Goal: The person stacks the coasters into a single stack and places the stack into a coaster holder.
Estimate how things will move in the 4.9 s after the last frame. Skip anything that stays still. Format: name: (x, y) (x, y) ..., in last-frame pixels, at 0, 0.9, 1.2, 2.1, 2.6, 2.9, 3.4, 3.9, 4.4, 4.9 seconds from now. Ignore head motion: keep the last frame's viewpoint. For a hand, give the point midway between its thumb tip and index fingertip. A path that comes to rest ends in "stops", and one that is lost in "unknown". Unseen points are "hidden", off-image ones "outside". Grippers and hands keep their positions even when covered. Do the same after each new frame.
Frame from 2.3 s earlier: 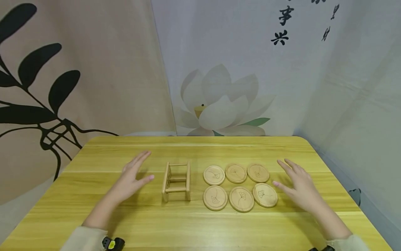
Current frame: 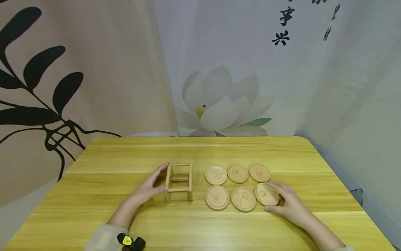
round wooden coaster: (267, 195) (267, 194) (267, 194) (262, 194) (252, 194) (248, 194) (239, 193) (230, 194) (224, 195) (220, 196)
right hand: (261, 194) (260, 194) (261, 193) (257, 194) (246, 194) (242, 194) (233, 193) (225, 195) (218, 196) (214, 197)

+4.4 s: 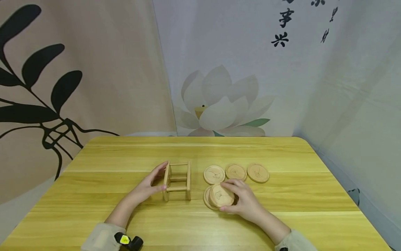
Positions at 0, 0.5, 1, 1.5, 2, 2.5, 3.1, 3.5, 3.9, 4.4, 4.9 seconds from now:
right hand: (216, 196) (213, 197) (211, 197) (211, 197) (211, 197) (219, 195) (232, 196) (238, 197) stops

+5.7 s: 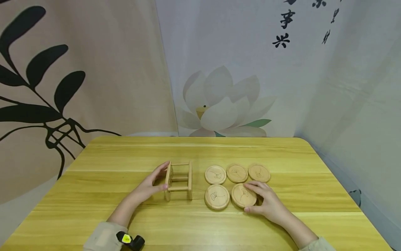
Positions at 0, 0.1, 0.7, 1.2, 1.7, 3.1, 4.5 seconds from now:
round wooden coaster: (244, 195) (244, 195) (241, 194) (234, 192) (227, 193) (218, 195) (217, 196)
right hand: (240, 196) (240, 196) (237, 194) (230, 194) (224, 193) (214, 196) (218, 191)

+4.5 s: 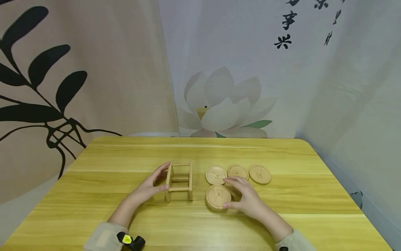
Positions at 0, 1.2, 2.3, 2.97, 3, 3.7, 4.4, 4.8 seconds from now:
round wooden coaster: (216, 176) (216, 176) (216, 176) (216, 176) (216, 176) (217, 173) (221, 168) (226, 168)
right hand: (219, 192) (222, 171) (215, 176) (214, 177) (214, 177) (214, 174) (218, 168) (224, 169)

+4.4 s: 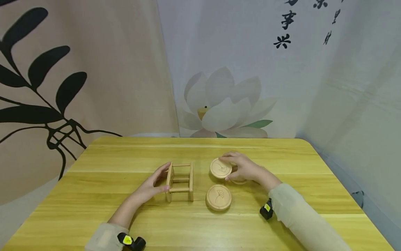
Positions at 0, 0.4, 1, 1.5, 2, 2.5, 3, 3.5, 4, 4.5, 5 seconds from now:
round wooden coaster: (221, 168) (226, 168) (228, 176) (225, 184) (223, 190) (221, 193) stops
right hand: (219, 168) (224, 169) (226, 177) (223, 185) (221, 191) (219, 194) (218, 196) (217, 196) (219, 193) (228, 184) (240, 176)

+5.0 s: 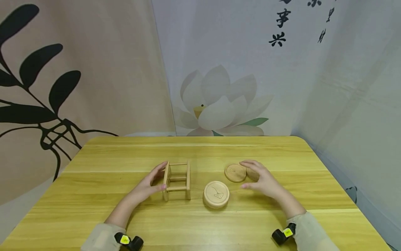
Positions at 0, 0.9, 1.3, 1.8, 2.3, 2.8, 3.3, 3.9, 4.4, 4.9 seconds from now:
round wooden coaster: (254, 174) (254, 174) (254, 174) (257, 172) (257, 173) (257, 172) (258, 171) (254, 171) (247, 171) (240, 174)
right hand: (237, 174) (252, 169) (254, 170) (253, 172) (252, 173) (252, 172) (253, 171) (249, 171) (243, 171) (236, 175)

